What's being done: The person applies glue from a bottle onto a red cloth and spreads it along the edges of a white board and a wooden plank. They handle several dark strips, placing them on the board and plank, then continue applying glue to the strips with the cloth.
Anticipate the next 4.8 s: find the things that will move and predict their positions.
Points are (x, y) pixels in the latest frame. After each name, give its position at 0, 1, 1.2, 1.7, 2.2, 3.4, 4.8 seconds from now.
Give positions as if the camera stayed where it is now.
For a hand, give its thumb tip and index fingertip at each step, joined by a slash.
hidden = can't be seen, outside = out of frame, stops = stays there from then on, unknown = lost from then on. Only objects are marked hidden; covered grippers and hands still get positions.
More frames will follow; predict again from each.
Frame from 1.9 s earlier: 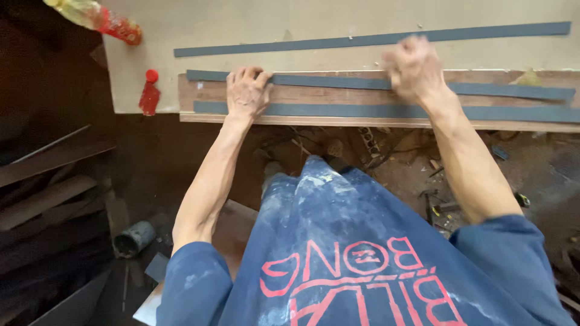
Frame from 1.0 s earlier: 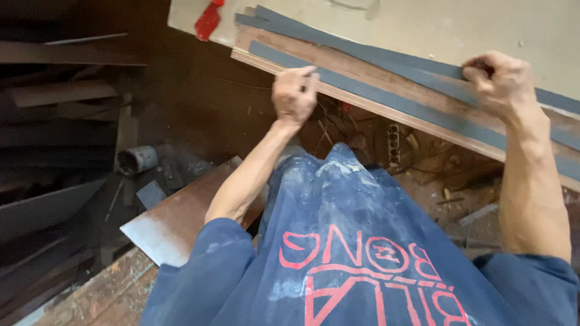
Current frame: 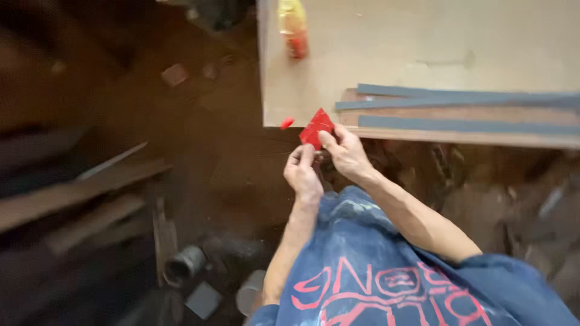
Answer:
red glue spreader with yellowish back: (317, 129) (560, 160) (568, 143) outside outside outside outside
glue bottle with red label: (293, 27) (334, 71) (469, 120) outside outside outside outside
left hand: (307, 145)/(307, 144) (356, 87)/(335, 46) (461, 136)/(489, 97) outside outside outside outside
right hand: (321, 132)/(321, 126) (559, 170)/(560, 168) (578, 157)/(577, 152) outside outside outside outside

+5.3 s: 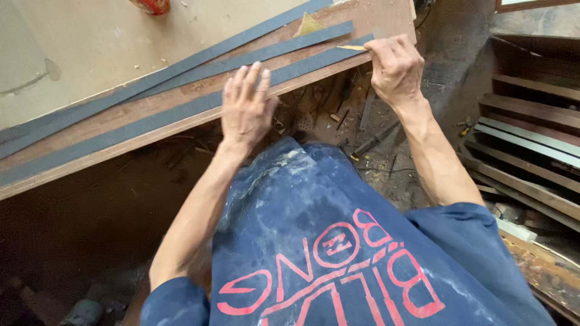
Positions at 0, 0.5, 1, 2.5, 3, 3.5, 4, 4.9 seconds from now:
red glue spreader with yellowish back: (353, 48) (357, 54) (367, 50) (322, 67) (361, 57) (328, 65) (291, 78) (295, 69)
left hand: (273, 95)/(266, 71) (276, 112)/(271, 86) (276, 113)/(271, 85) (277, 114)/(274, 85) (274, 115)/(272, 86) (275, 114)/(274, 85) (248, 113)/(253, 83) (236, 103)/(237, 92)
right hand: (373, 44)/(370, 45) (375, 53)/(369, 54) (382, 50)/(376, 51) (329, 74)/(325, 72) (369, 59)/(367, 59) (337, 69)/(333, 67) (298, 87)/(295, 86) (309, 83)/(304, 74)

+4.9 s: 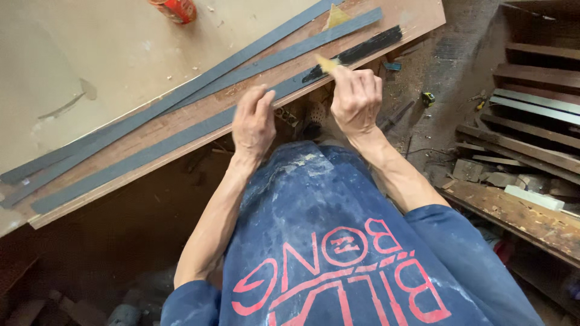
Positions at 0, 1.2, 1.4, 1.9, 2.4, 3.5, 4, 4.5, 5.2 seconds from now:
red glue spreader with yellowish back: (327, 64) (298, 82) (287, 95) (298, 86) (306, 87) (287, 90) (253, 111) (269, 95) (228, 112)
long dark gray strip: (227, 118) (227, 118) (227, 118) (227, 118) (227, 118) (227, 118) (227, 118) (227, 118) (192, 132)
left hand: (269, 105)/(270, 93) (235, 121)/(229, 109) (236, 120)/(229, 110) (235, 121)/(229, 112) (235, 121)/(228, 112) (204, 141)/(197, 127) (202, 139)/(195, 125) (200, 140)/(193, 127) (164, 158)/(158, 150)
right hand: (341, 77)/(337, 69) (311, 89)/(310, 90) (295, 102)/(292, 100) (306, 96)/(303, 98) (316, 97)/(313, 94) (293, 98)/(290, 93) (260, 120)/(258, 118) (277, 103)/(274, 108) (240, 116)/(235, 115)

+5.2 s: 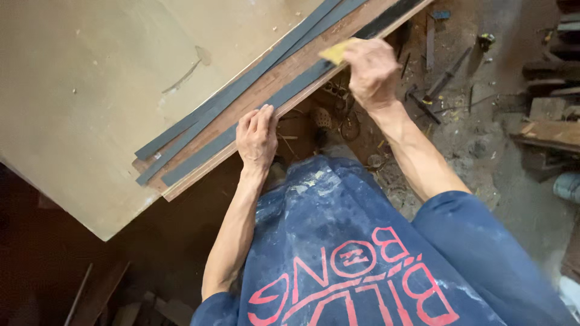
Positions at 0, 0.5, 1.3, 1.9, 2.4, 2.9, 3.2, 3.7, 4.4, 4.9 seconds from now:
red glue spreader with yellowish back: (337, 52) (371, 33) (333, 80) (313, 98) (324, 65) (286, 105) (297, 102) (297, 110) (302, 86) (262, 123)
long dark gray strip: (302, 81) (318, 82) (301, 91) (291, 98) (286, 104) (290, 97) (272, 117) (290, 104) (296, 108) (272, 118)
left hand: (275, 116)/(271, 107) (278, 122)/(278, 113) (272, 132)/(280, 116) (274, 130)/(278, 116) (262, 136)/(266, 124) (247, 148)/(252, 134) (246, 148)/(251, 135) (244, 148)/(249, 134) (235, 159)/(231, 152) (221, 166)/(225, 154)
right hand: (351, 52)/(345, 53) (379, 37)/(375, 39) (340, 85)/(335, 82) (320, 103)/(314, 104) (336, 71)/(327, 64) (291, 111)/(291, 112) (310, 112)/(303, 114) (300, 114)/(295, 112) (310, 95)/(305, 87) (266, 134)/(261, 132)

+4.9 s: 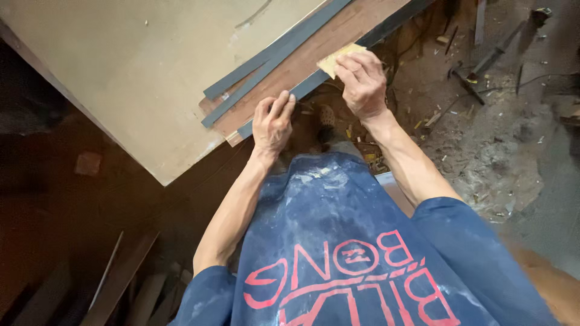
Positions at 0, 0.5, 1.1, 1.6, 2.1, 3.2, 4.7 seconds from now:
red glue spreader with yellowish back: (339, 60) (332, 86) (351, 47) (310, 89) (316, 95) (297, 95) (282, 114)
long dark gray strip: (367, 41) (358, 50) (360, 46) (357, 52) (367, 46) (360, 48) (353, 58)
left hand: (285, 112)/(292, 97) (285, 111)/(291, 96) (291, 107)/(288, 99) (278, 120)/(282, 105) (278, 116)/(279, 108) (260, 128)/(261, 122) (255, 135)/(255, 128)
right hand: (342, 73)/(337, 70) (341, 87)/(336, 89) (360, 53)/(352, 46) (321, 100)/(314, 98) (318, 96)/(315, 95) (299, 109)/(296, 103) (288, 123)/(280, 120)

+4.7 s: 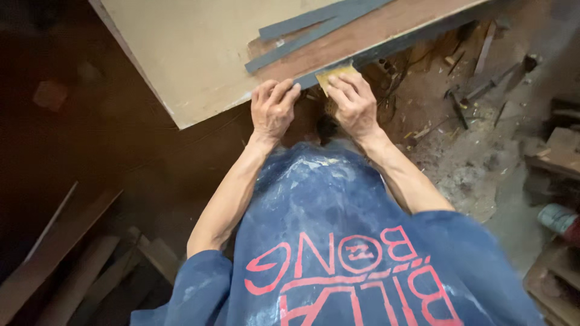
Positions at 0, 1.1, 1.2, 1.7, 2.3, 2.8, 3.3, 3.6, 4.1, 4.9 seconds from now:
red glue spreader with yellowish back: (334, 78) (332, 69) (323, 80) (419, 61) outside (424, 25) (321, 95) (330, 91) (324, 82) (320, 71)
glue bottle with red label: hidden hidden hidden hidden outside outside (273, 29) (277, 26) (255, 21) (278, 52)
long dark gray strip: (385, 49) (379, 50) (377, 51) (437, 25) (422, 21) stops
left hand: (295, 94)/(299, 86) (286, 96)/(286, 89) (286, 96)/(285, 91) (272, 96)/(279, 88) outside outside (299, 53)/(343, 47) (307, 51)/(350, 38) (288, 40)/(331, 19) (283, 60)/(277, 7)
right hand: (337, 89)/(331, 84) (326, 84)/(323, 74) (322, 91)/(317, 84) (427, 72)/(436, 64) outside (440, 25)/(435, 18) (334, 95)/(333, 89) (343, 91)/(340, 84) (337, 80)/(333, 73) (336, 70)/(333, 61)

